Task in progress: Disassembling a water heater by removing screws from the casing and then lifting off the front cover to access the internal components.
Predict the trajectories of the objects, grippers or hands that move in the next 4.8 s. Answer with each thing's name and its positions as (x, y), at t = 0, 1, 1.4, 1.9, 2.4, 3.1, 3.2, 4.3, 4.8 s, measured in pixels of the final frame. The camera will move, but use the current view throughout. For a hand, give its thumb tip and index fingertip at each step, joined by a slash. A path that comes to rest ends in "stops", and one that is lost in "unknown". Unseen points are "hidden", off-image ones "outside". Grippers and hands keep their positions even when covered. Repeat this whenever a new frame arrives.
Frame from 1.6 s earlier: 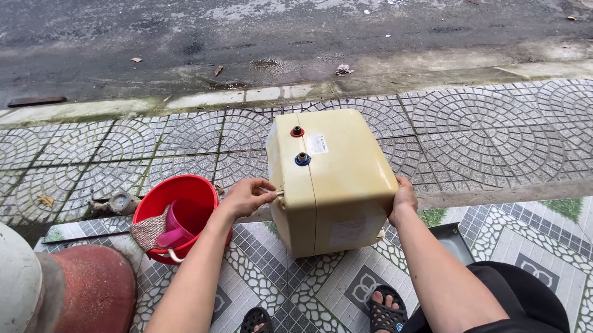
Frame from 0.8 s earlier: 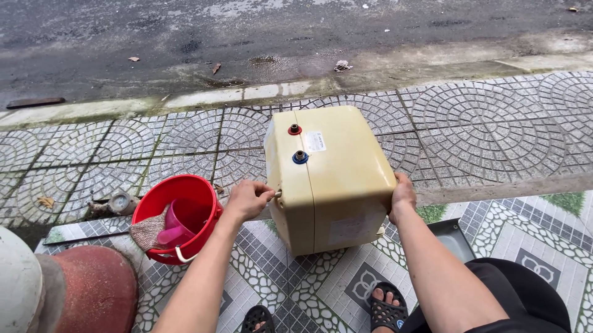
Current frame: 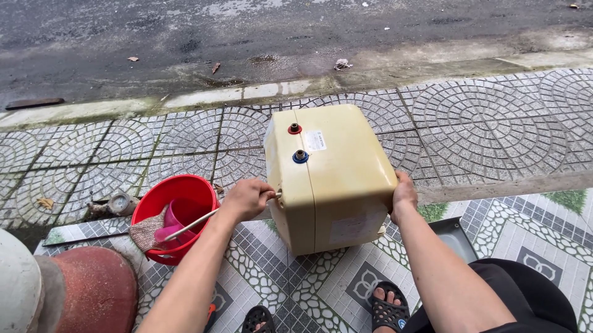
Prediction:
cream water heater: (330, 178) (323, 169) (312, 162) (306, 160) (305, 163) (306, 163) (303, 163) (315, 162) (315, 162)
white power cord: (202, 219) (208, 272) (284, 199) (276, 202) (201, 251) (233, 233) (232, 239) (227, 191) (248, 199)
left hand: (272, 192)/(275, 195) (279, 202)/(277, 202) (278, 196)/(281, 208) (280, 203)/(282, 199) (280, 195)/(286, 212) (273, 201)/(273, 206) (278, 196)/(275, 206) (210, 194)/(213, 196) (245, 204)/(246, 192)
right hand: (394, 169)/(396, 182) (300, 211)/(306, 173) (309, 225)/(286, 173) (310, 227)/(292, 175) (313, 224)/(301, 175) (316, 224)/(305, 173) (312, 223)/(301, 173) (257, 198)/(246, 181) (256, 202)/(254, 197)

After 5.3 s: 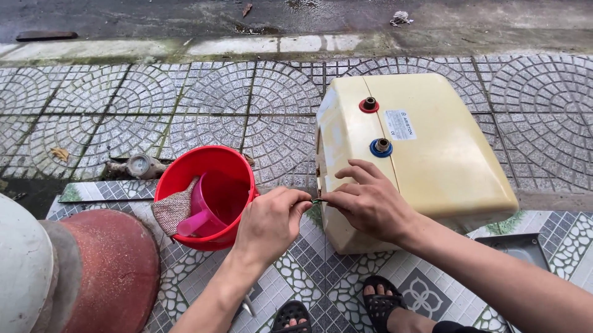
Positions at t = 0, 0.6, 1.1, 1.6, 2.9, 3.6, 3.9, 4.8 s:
white power cord: (312, 201) (305, 271) (336, 201) (342, 201) (233, 210) (317, 184) (295, 232) (278, 247)
left hand: (309, 201)/(311, 200) (351, 202)/(352, 195) (325, 205)/(336, 197) (336, 207)/(349, 201) (332, 181)/(334, 182) (326, 194)/(324, 174) (332, 245)/(320, 219) unknown
right hand: (329, 200)/(325, 199) (385, 154)/(384, 137) (354, 232)/(353, 197) (351, 230)/(355, 181) (486, 165)/(465, 186) (328, 211)/(324, 189) (320, 206)/(324, 202) (318, 204)/(319, 197)

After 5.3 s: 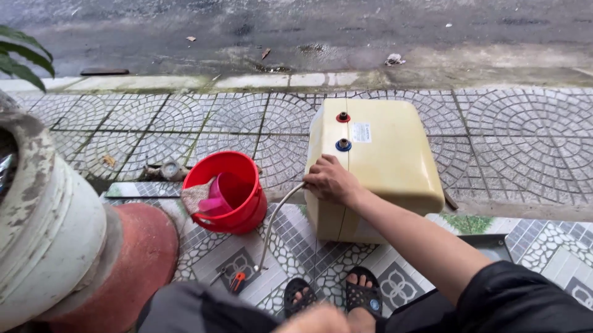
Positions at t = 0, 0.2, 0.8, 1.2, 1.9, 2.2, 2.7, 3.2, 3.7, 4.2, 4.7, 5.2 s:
white power cord: (271, 219) (301, 184) (241, 226) (320, 192) (213, 243) (319, 187) (319, 189) (319, 189) (316, 187) (245, 223) (323, 189) (323, 190)
right hand: (303, 189)/(303, 186) (305, 189)/(304, 185) (354, 184)/(355, 166) (422, 172)/(436, 182) (420, 169)/(438, 183) (421, 171)/(439, 184) (423, 171)/(438, 184) (423, 172)/(437, 183) (423, 172)/(438, 185) (423, 173)/(434, 187) stops

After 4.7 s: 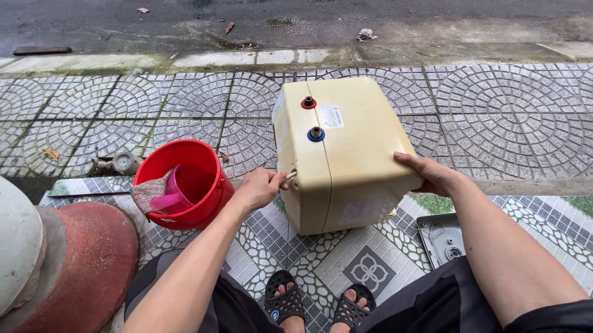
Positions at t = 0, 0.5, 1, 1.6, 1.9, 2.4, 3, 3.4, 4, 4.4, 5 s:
left hand: (286, 174)/(287, 190) (286, 178)/(288, 178) (283, 176)/(284, 185) (287, 179)/(286, 177) (287, 176)/(288, 186) (280, 180)/(284, 183) (285, 180)/(286, 180) (280, 176)/(284, 174) (291, 176)/(293, 180) (294, 183)/(295, 178) (292, 181)/(289, 177)

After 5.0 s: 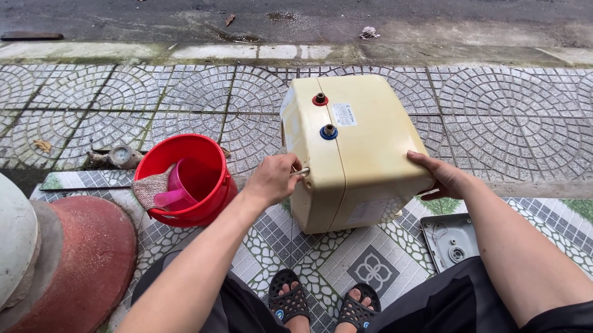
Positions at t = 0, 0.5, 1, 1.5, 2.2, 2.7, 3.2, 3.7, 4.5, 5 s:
cream water heater: (354, 153) (354, 151) (346, 148) (341, 146) (344, 147) (347, 146) (349, 147) (349, 146) (355, 155) (355, 155)
white power cord: (299, 172) (198, 193) (292, 175) (211, 187) (199, 196) (209, 200) (203, 181) (185, 211) (15, 255) (25, 271)
left hand: (301, 180)/(298, 175) (299, 172)/(303, 180) (297, 177)/(296, 173) (299, 169)/(301, 178) (291, 170)/(292, 173) (299, 171)/(301, 173) (294, 169)/(302, 177) (294, 169)/(297, 171) (207, 207)/(212, 214) (209, 213)/(214, 218)
right hand: (407, 152)/(420, 164) (385, 151)/(408, 148) (304, 199)/(296, 165) (303, 189)/(304, 164) (300, 187)/(304, 163) (296, 188)/(300, 162) (296, 188)/(301, 162) (296, 186)/(302, 165) (254, 207)/(243, 183) (258, 192)/(256, 188)

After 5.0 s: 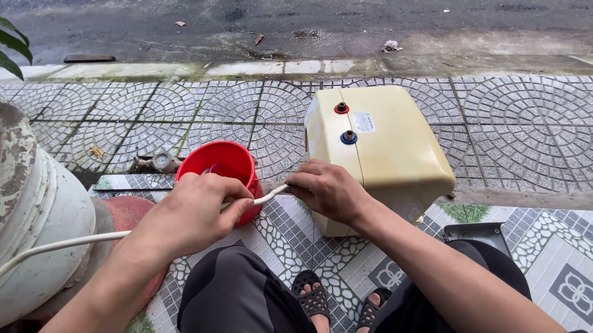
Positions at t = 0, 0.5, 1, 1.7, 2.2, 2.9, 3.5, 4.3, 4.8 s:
white power cord: (111, 236) (109, 233) (291, 178) (297, 176) (296, 168) (294, 174) (296, 175) (247, 228) (316, 178)
left hand: (248, 199)/(251, 205) (238, 197)/(240, 201) (284, 180)/(284, 178) (287, 176)/(289, 174) (296, 172)/(288, 182) (291, 177)/(285, 173) (293, 176)/(291, 179) (295, 175)/(297, 182) (308, 184)/(314, 180)
right hand: (287, 187)/(285, 184) (294, 181)/(290, 178) (300, 181)/(294, 181) (302, 173)/(296, 173) (300, 174)/(296, 172) (301, 174)/(294, 173) (302, 175)/(298, 172) (367, 142)/(371, 118) (408, 166)/(436, 138)

